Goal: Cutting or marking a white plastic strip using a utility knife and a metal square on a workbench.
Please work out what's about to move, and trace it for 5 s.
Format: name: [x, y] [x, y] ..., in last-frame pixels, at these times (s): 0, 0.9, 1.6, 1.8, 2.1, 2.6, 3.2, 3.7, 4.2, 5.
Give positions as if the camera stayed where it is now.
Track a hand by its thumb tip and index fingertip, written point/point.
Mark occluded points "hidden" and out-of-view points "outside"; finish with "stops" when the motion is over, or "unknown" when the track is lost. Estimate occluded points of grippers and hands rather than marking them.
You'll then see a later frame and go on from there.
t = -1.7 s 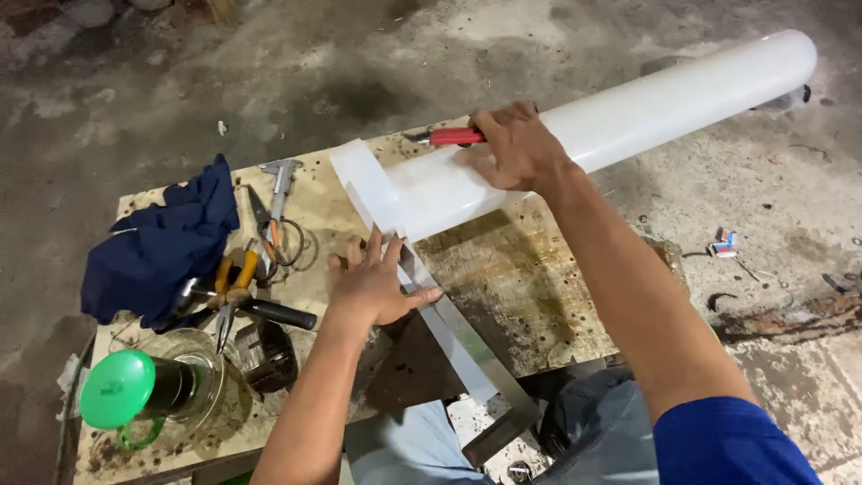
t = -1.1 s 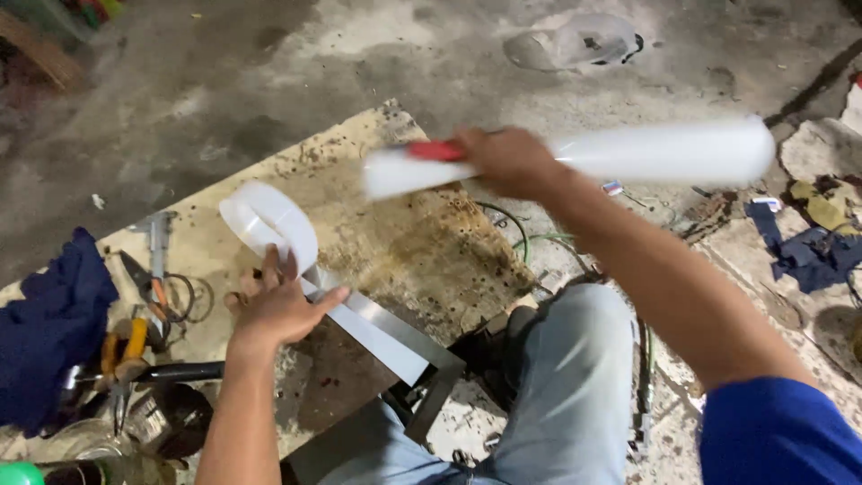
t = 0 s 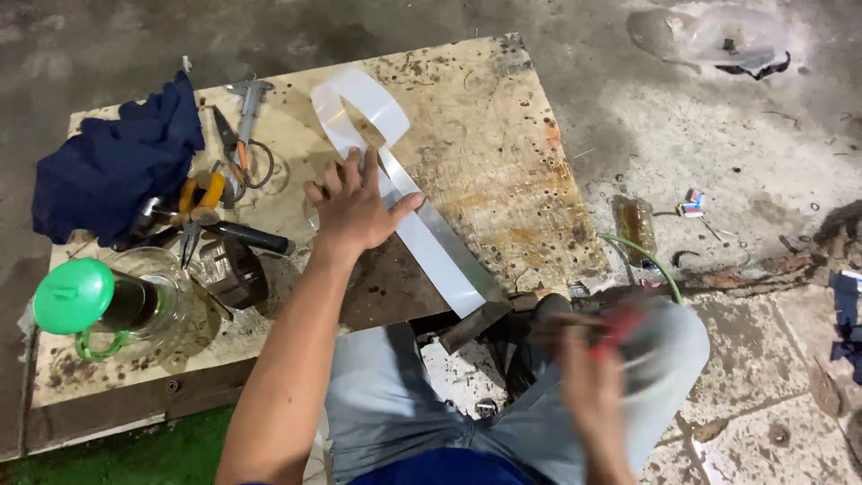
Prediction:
red utility knife: [614, 330] [547, 171] [621, 144] [628, 125] [454, 142] [516, 140] [477, 136] [505, 182] [446, 199] [432, 230]
metal try square: [444, 238] [518, 173] [590, 139] [616, 124] [420, 121] [501, 102] [496, 105] [502, 105] stops
curled white plastic strip: [350, 145] [430, 169] [442, 189] [463, 187] [497, 168] [472, 167] [515, 144] [470, 165] [485, 177] [497, 190]
left hand: [419, 192]/[368, 151] [425, 297]/[435, 201] [469, 269]/[445, 216] [483, 267]/[453, 212] [472, 270]/[456, 235] [462, 272]/[448, 209] [454, 213]/[458, 179] [455, 245]/[445, 211] [357, 228]/[363, 194] [316, 215]/[311, 195]
right hand: [584, 328]/[566, 345] [523, 199]/[548, 184] [589, 167]/[594, 178] [577, 183]/[563, 174] [436, 173]/[446, 168] [526, 163]/[538, 153] [488, 167]/[500, 171] [511, 198]/[514, 175] [474, 213]/[456, 188] [457, 240]/[434, 215]

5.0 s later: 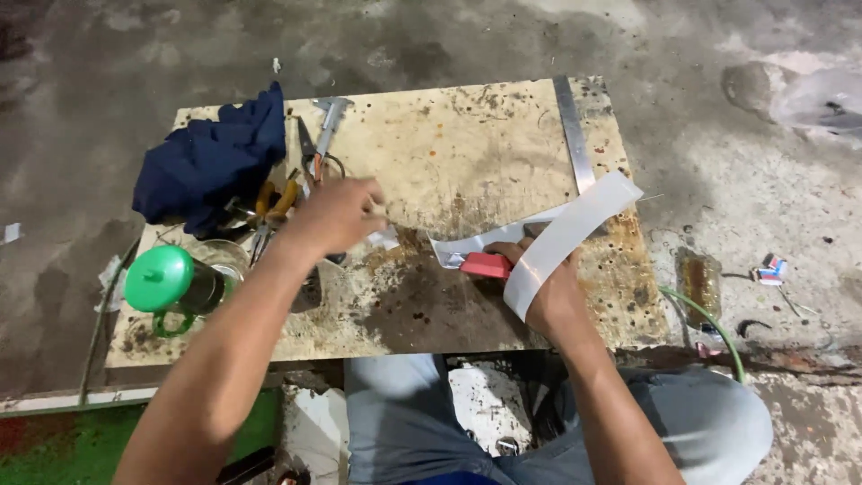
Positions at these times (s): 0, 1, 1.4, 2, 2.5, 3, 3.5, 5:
red utility knife: [485, 265] [506, 241] [301, 204] [461, 215] [486, 240] [449, 254] [437, 247] [443, 255]
metal try square: [575, 144] [558, 142] [577, 162] stops
curled white plastic strip: [559, 236] [525, 231] [491, 241] [575, 216] [535, 204] [528, 195] [538, 202] [547, 204]
yellow-handled pliers: [268, 217] [268, 217] [268, 217] [449, 198] [526, 223] stops
small white rectangular plastic piece: [377, 234] hidden hidden hidden [426, 254] [425, 264] [424, 274] [432, 277]
left hand: [377, 235]/[374, 214] [414, 269]/[418, 265] [427, 289]/[427, 285] [462, 297]/[464, 293] [418, 249]/[428, 244] [415, 275]/[398, 204] [430, 317]/[432, 286] [431, 363]/[431, 298]
right hand: [509, 280]/[489, 251] [493, 228]/[492, 213] [325, 228]/[279, 192] [478, 214]/[457, 203] [460, 255]/[465, 236] [440, 264]/[440, 246] [432, 275]/[437, 241] [436, 283]/[446, 249]

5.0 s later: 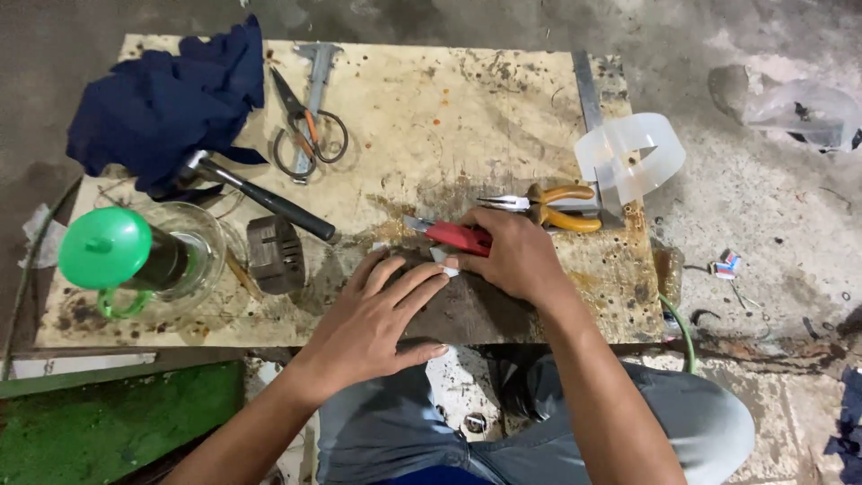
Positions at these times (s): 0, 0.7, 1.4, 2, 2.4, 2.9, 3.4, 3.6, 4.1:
red utility knife: [458, 237] [462, 239] [464, 238] [463, 239] [463, 241] [463, 240] [461, 240] [462, 241] [559, 234]
curled white plastic strip: [582, 193] [523, 216] [511, 212] [511, 212] [514, 216] [514, 216] [516, 217] [519, 221] [507, 230]
left hand: [443, 355]/[445, 284] [444, 337]/[437, 255] [445, 331]/[436, 254] [448, 328]/[435, 253] [446, 332]/[436, 263] [449, 335]/[435, 263] [445, 285]/[438, 267] [447, 271]/[437, 265] [445, 276]/[440, 258]
right hand: [449, 268]/[460, 231] [448, 260]/[462, 226] [446, 256]/[461, 230] [445, 255]/[459, 232] [446, 256]/[461, 232] [445, 256]/[460, 231] [448, 260]/[464, 232] [452, 263]/[464, 230] [530, 291]/[572, 205]

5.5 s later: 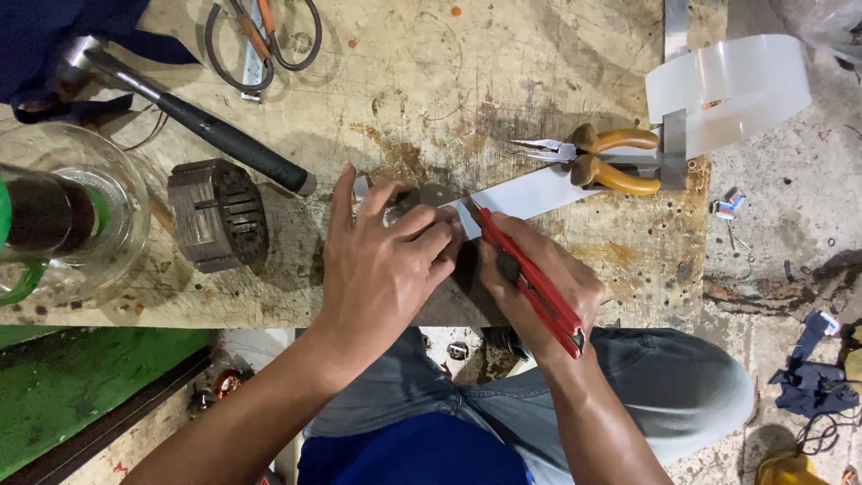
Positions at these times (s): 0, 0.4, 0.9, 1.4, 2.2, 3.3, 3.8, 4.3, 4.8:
red utility knife: [525, 276] [517, 279] [527, 318] [568, 287] [526, 228] [529, 229] [530, 228] [555, 238] [556, 277]
curled white plastic strip: [550, 189] [545, 188] [546, 187] [539, 192] [571, 162] [513, 205] [514, 204] [521, 203] [564, 193]
small white rectangular plastic piece: [463, 220] [462, 220] [460, 218] [456, 222] hidden [477, 225] [478, 221] [481, 221] [493, 216]
left hand: [455, 256]/[446, 230] [452, 258]/[447, 224] [433, 250]/[453, 223] [444, 255]/[450, 235] [469, 300]/[469, 261] [464, 278]/[467, 222] [467, 280]/[468, 230] [461, 265]/[470, 233] [488, 304]/[474, 239]
right hand: [486, 245]/[499, 221] [483, 254]/[488, 228] [490, 291]/[498, 264] [521, 254]/[543, 229] [508, 204]/[540, 186] [486, 230]/[541, 191] [487, 231]/[541, 192] [506, 233]/[547, 187] [511, 257]/[535, 208]

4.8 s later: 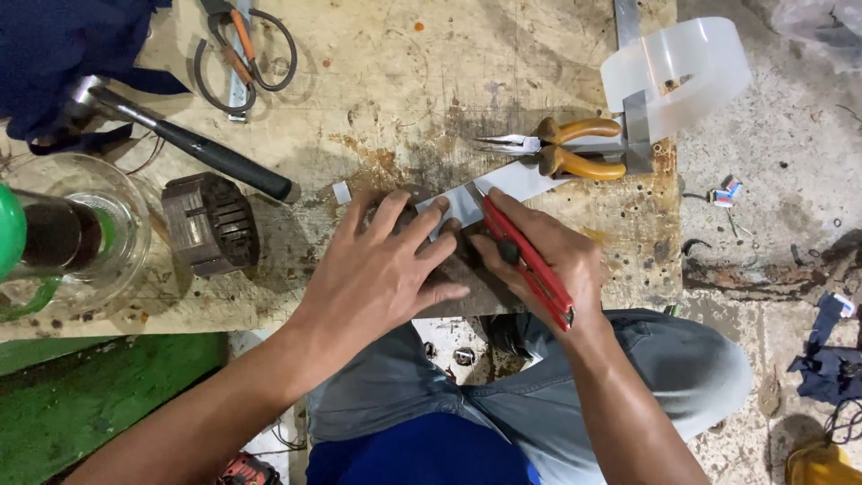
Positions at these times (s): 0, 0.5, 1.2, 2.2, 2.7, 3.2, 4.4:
red utility knife: [523, 259] [511, 263] [520, 288] [490, 309] [547, 263] [483, 233] [503, 244]
curled white plastic strip: [525, 181] [524, 179] [517, 182] [499, 203] [495, 204] [548, 191] [545, 180]
small white rectangular plastic piece: [462, 207] [454, 208] [456, 208] [426, 226] [430, 223] [441, 221] [452, 220]
left hand: [463, 290]/[447, 230] [469, 314]/[447, 229] [469, 303]/[448, 233] [426, 309]/[424, 239] [442, 316]/[433, 233] [447, 312]/[424, 211] [444, 314]/[444, 236]
right hand: [480, 244]/[497, 195] [473, 238]/[475, 206] [488, 257]/[486, 224] [468, 276]/[457, 237] [513, 224]/[518, 205] [452, 210]/[492, 186] [465, 228]/[485, 203]

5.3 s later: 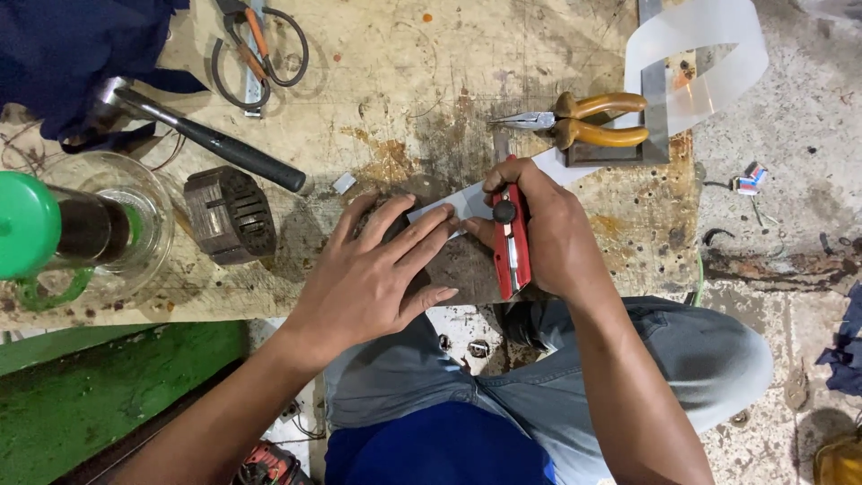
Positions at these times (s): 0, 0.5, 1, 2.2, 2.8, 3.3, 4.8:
red utility knife: [509, 228] [507, 227] [506, 225] [509, 227] [549, 252] [526, 263] [540, 216]
curled white plastic strip: [555, 167] [554, 166] [551, 163] [556, 166] [547, 173] [546, 173] [511, 186]
small white rectangular plastic piece: [459, 210] [459, 209] [458, 206] [461, 208] [466, 210] [467, 208] [477, 206]
left hand: [455, 294]/[449, 225] [454, 289]/[449, 222] [454, 293]/[450, 224] [453, 285]/[453, 225] [473, 306]/[454, 244] [454, 313]/[464, 234] [488, 312]/[472, 207]
right hand: [468, 225]/[496, 191] [466, 226]/[493, 189] [469, 223]/[495, 188] [469, 227]/[495, 187] [506, 227]/[514, 191] [487, 239]/[487, 205] [482, 211]/[525, 154]

